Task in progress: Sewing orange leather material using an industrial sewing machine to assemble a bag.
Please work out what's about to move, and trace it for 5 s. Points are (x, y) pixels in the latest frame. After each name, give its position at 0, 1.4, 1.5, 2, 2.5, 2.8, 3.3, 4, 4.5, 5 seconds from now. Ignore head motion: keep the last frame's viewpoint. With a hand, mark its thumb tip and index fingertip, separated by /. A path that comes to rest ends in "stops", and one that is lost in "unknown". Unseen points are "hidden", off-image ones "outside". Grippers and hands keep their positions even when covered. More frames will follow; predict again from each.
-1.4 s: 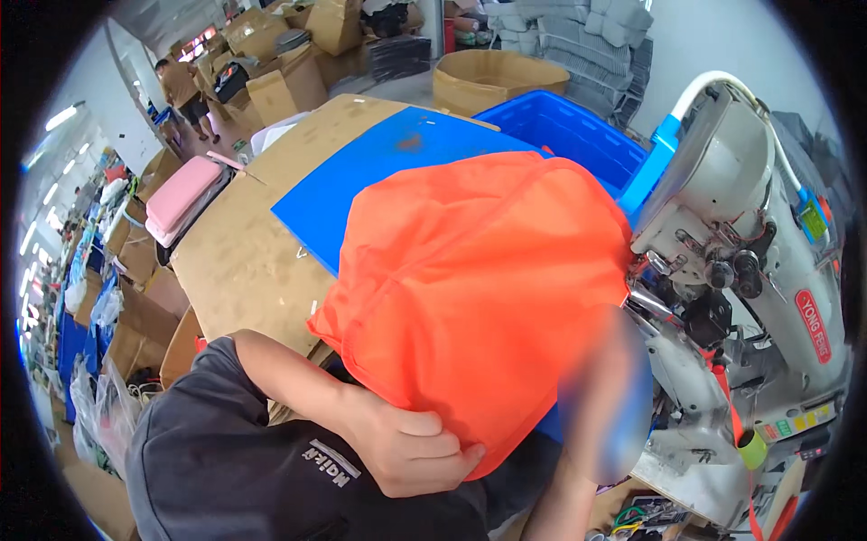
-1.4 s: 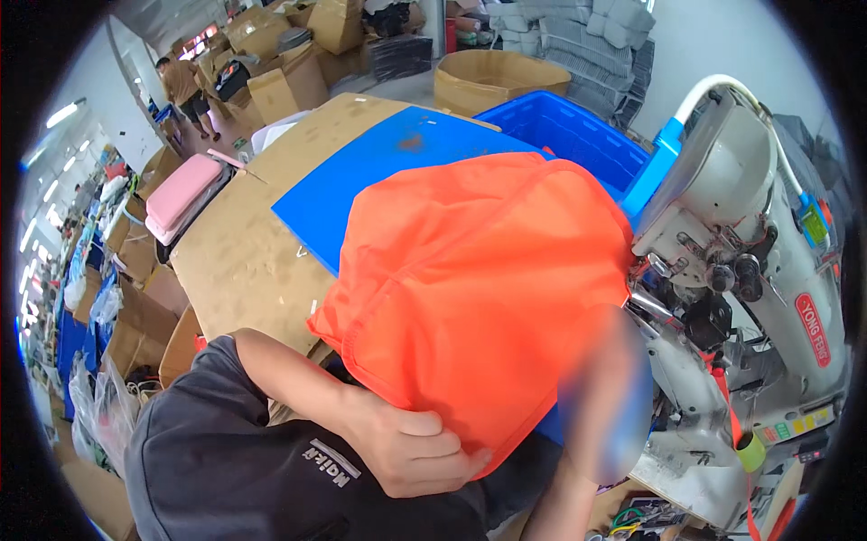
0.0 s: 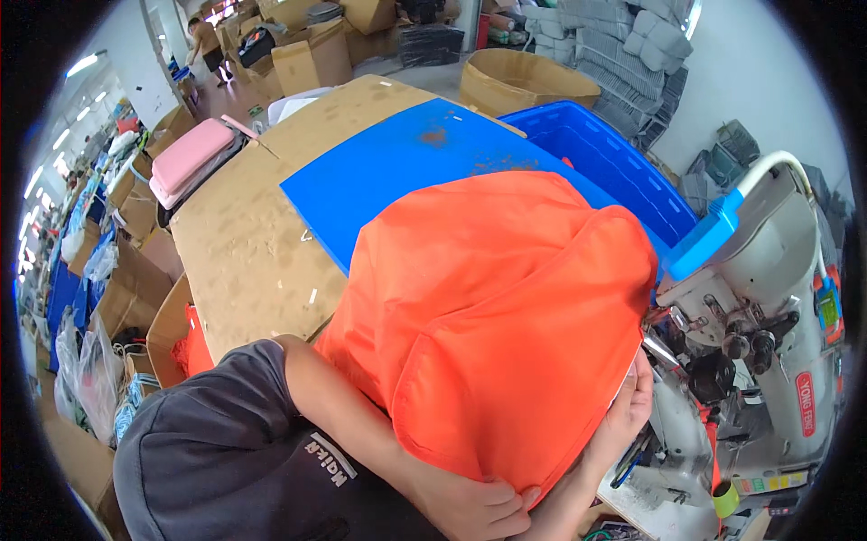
orange fabric bag: (494, 325) (510, 298) (512, 298) (508, 289) (516, 295) (514, 301) (511, 286) (514, 260) (521, 258) (567, 204)
left hand: (484, 521)/(516, 503) (540, 488)/(551, 469) (543, 485)/(555, 467) (529, 480)/(543, 459) (522, 464)/(552, 446) (527, 449)/(558, 431) (550, 433)/(589, 410) (596, 387)/(607, 370) (604, 345)/(618, 319) (675, 224)/(668, 224)
right hand: (634, 364)/(630, 343) (643, 359)/(619, 370) (645, 357)/(621, 367) (710, 429)/(684, 418) (615, 382)/(611, 360) (615, 383)/(612, 360) (631, 371)/(624, 349) (616, 405)/(597, 407) (559, 399)/(559, 399) (557, 392)/(564, 387)

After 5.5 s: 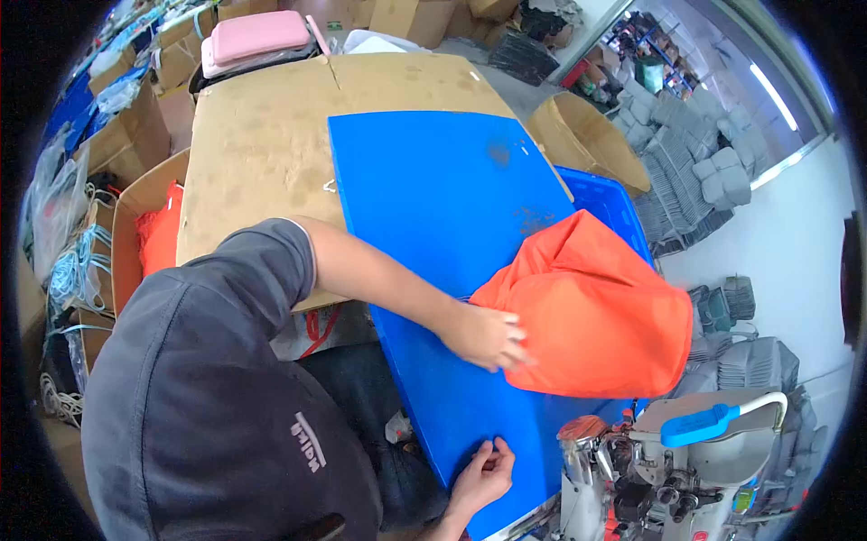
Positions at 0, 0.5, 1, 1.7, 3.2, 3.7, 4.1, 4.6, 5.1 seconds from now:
orange fabric bag: (593, 314) (639, 251) hidden hidden hidden hidden hidden hidden hidden
orange fabric bag with white zipper: (160, 234) (160, 234) (160, 234) (160, 234) (107, 168) (431, 237) (434, 252) (438, 298) (435, 344)
orange binding tape: (612, 525) (612, 525) (611, 534) hidden hidden (611, 525) (605, 537) outside outside
left hand: (495, 367)/(519, 363) (552, 350)/(576, 331) (583, 435)/(583, 429) (337, 159)/(332, 134) (170, 55)/(175, 55) (456, 331)/(492, 305) (534, 357)/(544, 345) (569, 355)/(565, 345) (577, 416)/(576, 402)
right hand: (488, 443)/(495, 442) (481, 441)/(491, 440) outside (447, 419)/(483, 411) (421, 394)/(461, 371) (476, 463)/(504, 453) outside outside (513, 438)/(510, 437)

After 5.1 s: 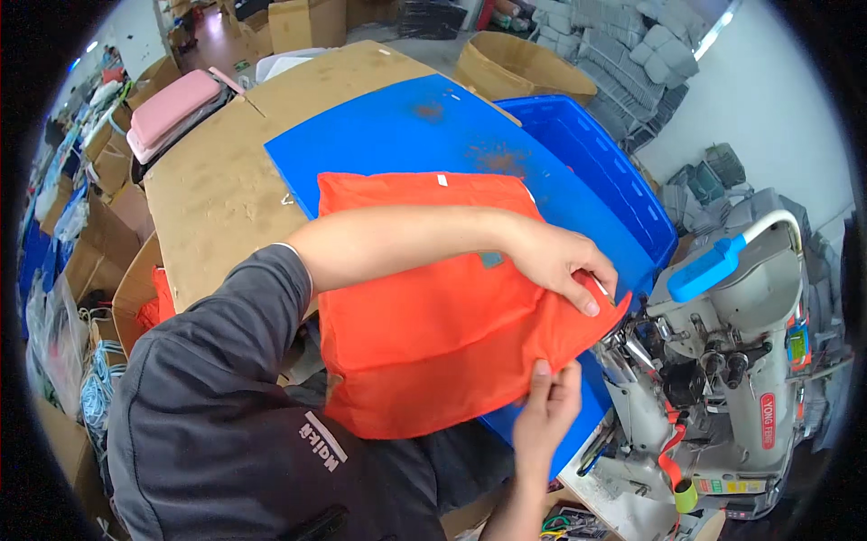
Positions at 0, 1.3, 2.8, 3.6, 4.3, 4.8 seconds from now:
orange fabric bag with white zipper: (440, 304) (438, 330) (435, 330) (435, 323) (441, 330) (445, 330)
left hand: (594, 318)/(589, 305) (596, 360)/(598, 359) (604, 345)/(598, 339) (609, 339)/(601, 323) (619, 327)/(605, 322) (616, 324)/(605, 319)
right hand: (542, 363)/(539, 363) (600, 384)/(606, 370) (613, 352)/(598, 358) stops

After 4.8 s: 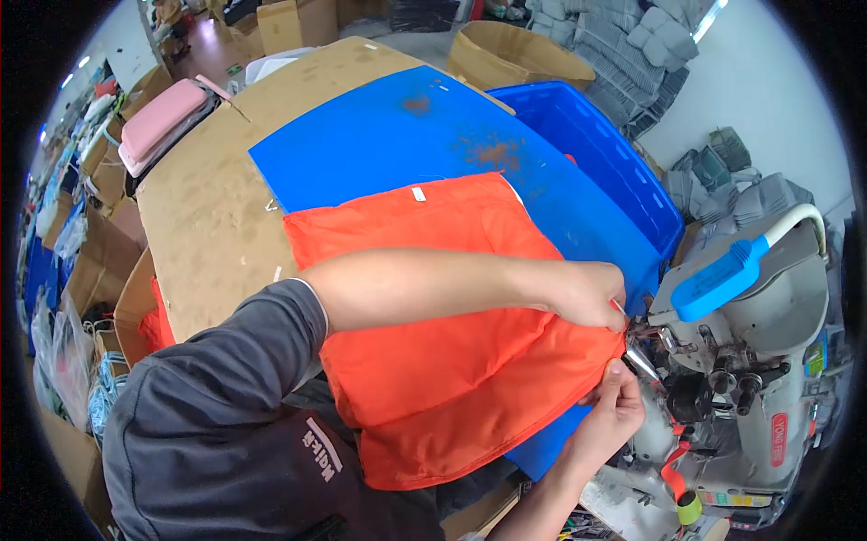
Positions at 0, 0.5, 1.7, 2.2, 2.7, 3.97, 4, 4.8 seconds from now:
orange fabric bag with white zipper: (440, 331) (442, 331) (453, 335) (451, 329) (470, 284) (435, 224) (440, 230) (436, 252)
left hand: (616, 328)/(605, 321) (617, 320)/(604, 318) (630, 306)/(620, 296) (625, 309)/(612, 302) (642, 267)/(634, 251) (484, 305)/(513, 258) (480, 312)/(513, 268) (512, 376)/(496, 388)
right hand: (618, 364)/(601, 368) (777, 482)/(783, 502) (530, 397)/(542, 393) (514, 400)/(532, 395) (529, 395)/(536, 399) (511, 393)/(545, 378) (505, 396)/(542, 379) (510, 403)/(516, 399)

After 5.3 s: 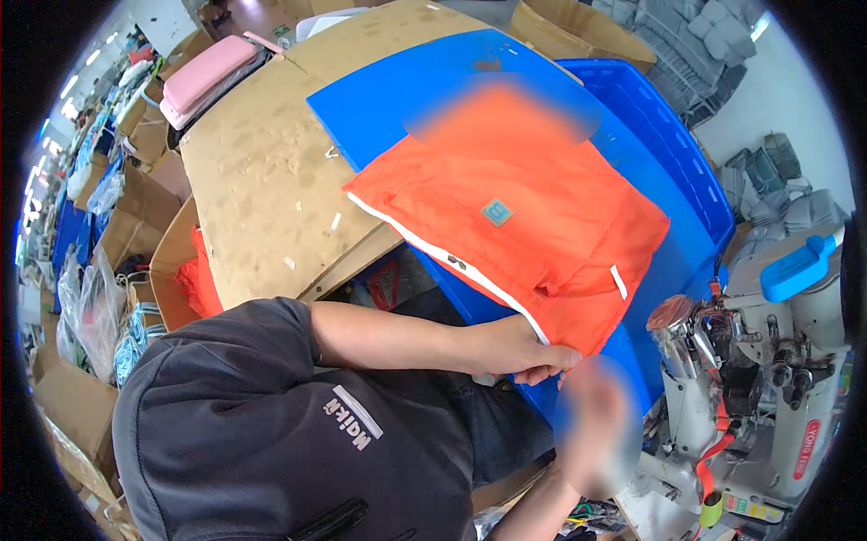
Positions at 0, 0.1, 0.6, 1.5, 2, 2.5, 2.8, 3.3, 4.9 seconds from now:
orange fabric bag with white zipper: (518, 216) (519, 218) (520, 214) (577, 191) (586, 201) (585, 200) (585, 199) (584, 199) (571, 198)
left hand: (582, 358)/(552, 374) (580, 360)/(551, 375) (582, 353)/(569, 359) (681, 322)/(684, 310) (687, 322)/(689, 307) (683, 322)/(687, 317) (683, 319)/(686, 318) (674, 322)/(674, 324) (676, 315)/(656, 328)
right hand: (579, 369)/(586, 365) (581, 367)/(588, 365) (600, 355)/(602, 353) (673, 342)/(685, 335) (682, 343)/(692, 336) (679, 343)/(690, 331) (678, 343)/(689, 333) (681, 342)/(689, 346) (769, 502)/(767, 512)

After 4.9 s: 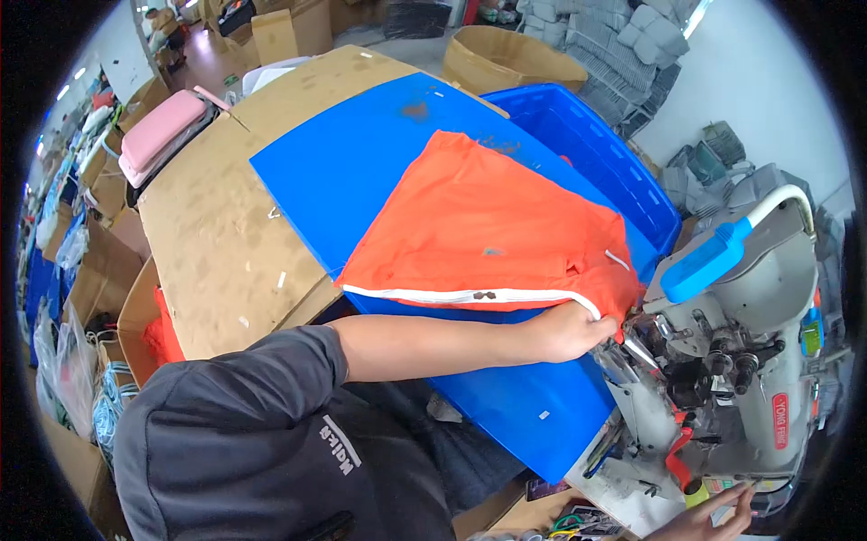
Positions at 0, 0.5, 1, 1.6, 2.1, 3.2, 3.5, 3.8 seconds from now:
orange fabric bag with white zipper: (494, 233) (496, 232) (491, 235) (513, 197) (497, 217) (410, 212) (416, 207) (435, 268)
left hand: (613, 326)/(596, 341) (618, 322)/(594, 336) (615, 324)/(596, 347) (661, 259)/(651, 272) (411, 253)/(412, 260) (465, 296)/(484, 254) (466, 239)/(456, 232) (492, 263)/(471, 250)
right hand: (755, 479)/(757, 488) (751, 483)/(746, 493) (543, 399)/(565, 391) (523, 380)/(540, 371) (519, 380)/(536, 371) (493, 334)/(532, 320) (484, 320)/(537, 315) (531, 267)/(565, 266)

